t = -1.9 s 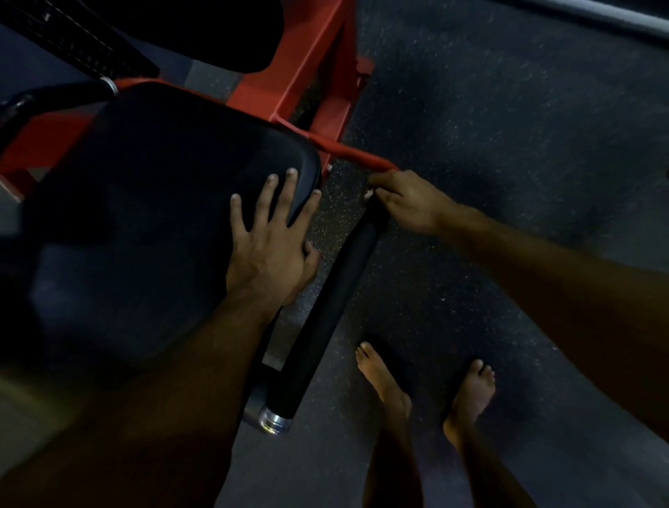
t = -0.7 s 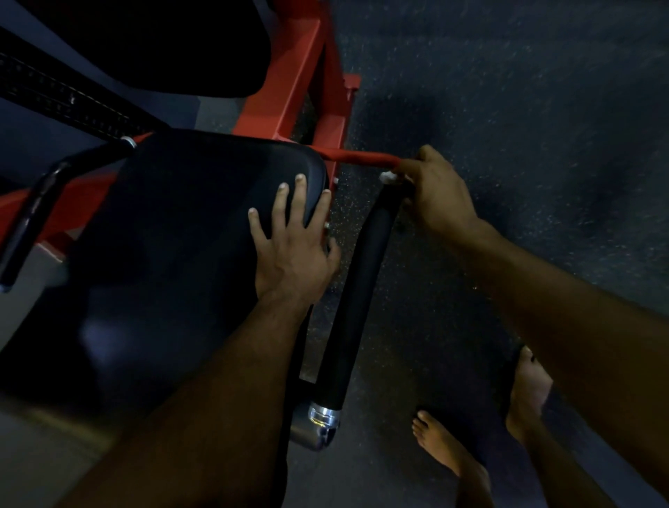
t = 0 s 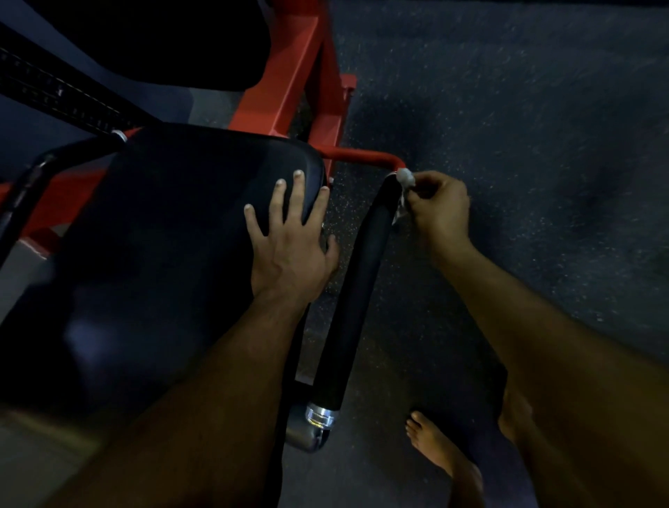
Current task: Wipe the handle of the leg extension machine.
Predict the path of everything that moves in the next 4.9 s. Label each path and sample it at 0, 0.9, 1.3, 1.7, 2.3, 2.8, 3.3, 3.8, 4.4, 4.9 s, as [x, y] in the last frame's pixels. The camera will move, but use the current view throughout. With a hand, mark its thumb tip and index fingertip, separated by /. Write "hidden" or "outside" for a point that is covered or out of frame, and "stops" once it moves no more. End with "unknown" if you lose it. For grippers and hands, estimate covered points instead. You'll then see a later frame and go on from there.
crumpled white wipe: [405, 184] [399, 198] [370, 219] [390, 210] [396, 185] [404, 189] [402, 209] [406, 194] [415, 204] [359, 215]
right hand: [405, 182]/[400, 177] [407, 197]/[395, 188] [381, 215]/[369, 214] [390, 204]/[374, 206] [403, 185]/[389, 185] [409, 193]/[401, 184] [401, 230]/[393, 211] [398, 189]/[395, 186] [429, 200]/[414, 192] [375, 215]/[367, 230]

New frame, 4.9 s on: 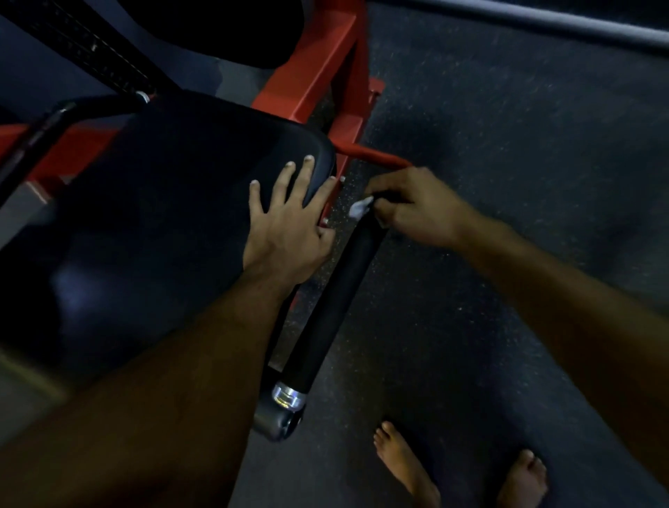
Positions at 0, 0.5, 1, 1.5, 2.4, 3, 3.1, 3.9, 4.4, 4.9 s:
crumpled white wipe: [361, 207] [376, 199] [378, 201] [368, 220] [375, 255] [389, 253] [416, 226] [385, 232] [377, 205] [348, 237]
left hand: [323, 224]/[326, 175] [321, 222]/[326, 172] [318, 219]/[328, 172] [324, 226]/[329, 168] [315, 235]/[290, 179] stops
right hand: [376, 210]/[366, 223] [387, 214]/[366, 198] [389, 210]/[371, 199] [373, 221]/[353, 215] [378, 238]/[363, 235] [402, 231]/[407, 224] [432, 214]/[444, 207] [388, 249]/[385, 221] [387, 245]/[367, 213] [374, 271]/[349, 244]

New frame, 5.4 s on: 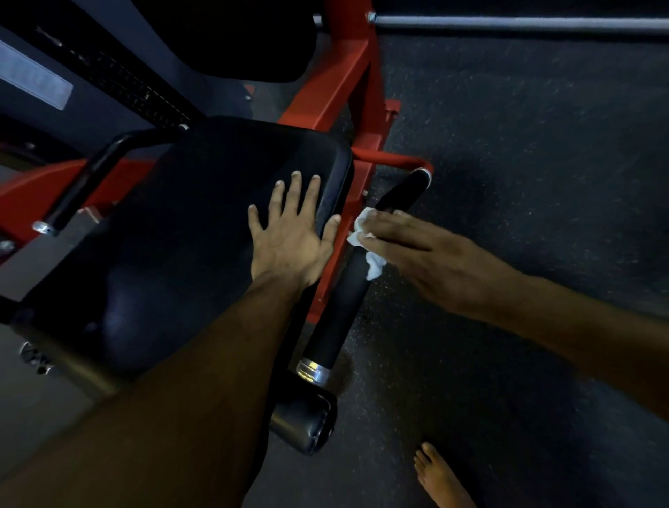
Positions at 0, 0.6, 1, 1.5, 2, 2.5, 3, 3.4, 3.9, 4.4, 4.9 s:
crumpled white wipe: [366, 240] [384, 208] [384, 201] [402, 194] [393, 213] [404, 190] [427, 170] [392, 205] [356, 252] [362, 235] [347, 261]
left hand: [334, 214]/[311, 175] [334, 215]/[309, 174] [327, 209]/[309, 174] [315, 238]/[305, 203] [314, 274]/[290, 224] [317, 274]/[291, 220] [314, 272]/[289, 220] [315, 274]/[288, 221] [297, 261]/[290, 221] stops
right hand: [408, 254]/[368, 230] [399, 229]/[381, 201] [396, 225]/[387, 198] [423, 205]/[403, 192] [397, 220]/[382, 214] [414, 203]/[407, 183] [426, 173]/[430, 174] [393, 211]/[387, 207] [370, 266]/[358, 247] [373, 257]/[367, 244] [367, 263]/[348, 254]

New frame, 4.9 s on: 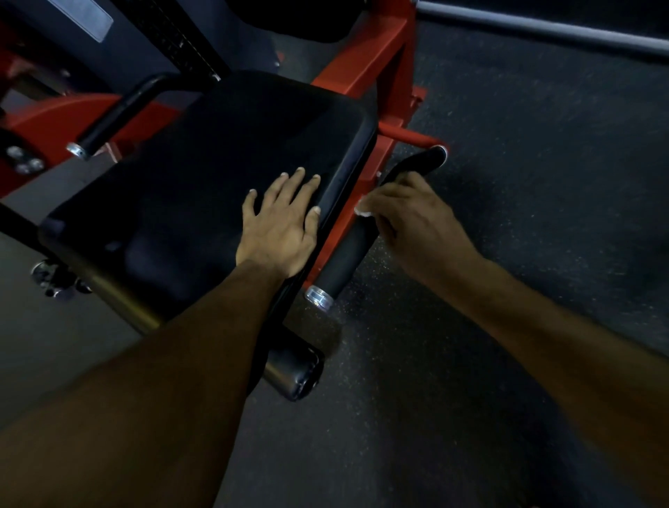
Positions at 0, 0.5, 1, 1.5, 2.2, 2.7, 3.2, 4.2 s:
crumpled white wipe: [363, 211] [344, 237] [319, 265] [336, 260] [297, 286] [351, 232] [301, 295] [375, 235]
left hand: [311, 206]/[310, 175] [307, 203]/[311, 174] [304, 202]/[309, 175] [291, 203]/[308, 177] [302, 195]/[308, 180] [323, 202]/[307, 170] stops
right hand: [380, 214]/[364, 204] [363, 250]/[349, 238] [341, 278]/[328, 268] [331, 269]/[323, 263] [316, 324]/[300, 316] [369, 249]/[361, 229] [330, 316]/[308, 291] [380, 230]/[372, 212]

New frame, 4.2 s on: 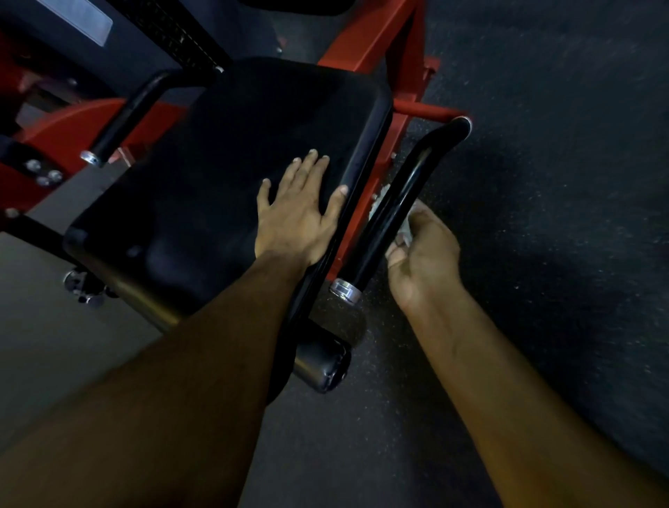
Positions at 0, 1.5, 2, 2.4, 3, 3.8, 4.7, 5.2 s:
crumpled white wipe: [399, 220] [403, 170] [405, 169] [464, 134] [460, 124] hidden [362, 230] [343, 258]
right hand: [405, 214]/[395, 196] [407, 190]/[396, 176] [402, 167]/[400, 166] [474, 125]/[469, 123] [466, 126]/[458, 123] [456, 122]/[460, 130] [371, 255]/[359, 230] [354, 292]/[347, 276]

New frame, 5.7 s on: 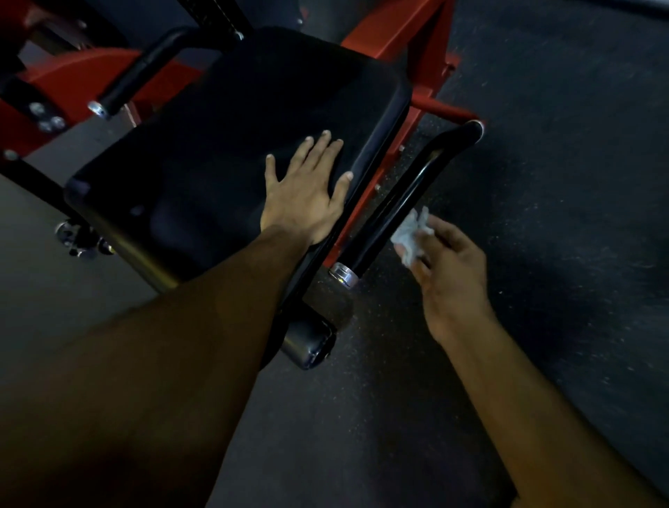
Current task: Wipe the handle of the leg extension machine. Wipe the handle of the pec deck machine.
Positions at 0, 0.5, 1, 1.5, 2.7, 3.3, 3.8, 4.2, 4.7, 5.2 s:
crumpled white wipe: [412, 235] [376, 262] [442, 171] [445, 175] hidden hidden outside hidden hidden hidden
left hand: [346, 171]/[334, 140] [346, 172]/[334, 139] [347, 172]/[335, 139] [340, 170]/[333, 139] [313, 173]/[319, 161] [325, 170]/[317, 159] [391, 250]/[374, 239] unknown
right hand: [412, 234]/[411, 216] [374, 271]/[353, 255] [429, 181]/[414, 169] [434, 183]/[426, 168] [395, 217]/[375, 217] [361, 309]/[354, 312] outside unknown

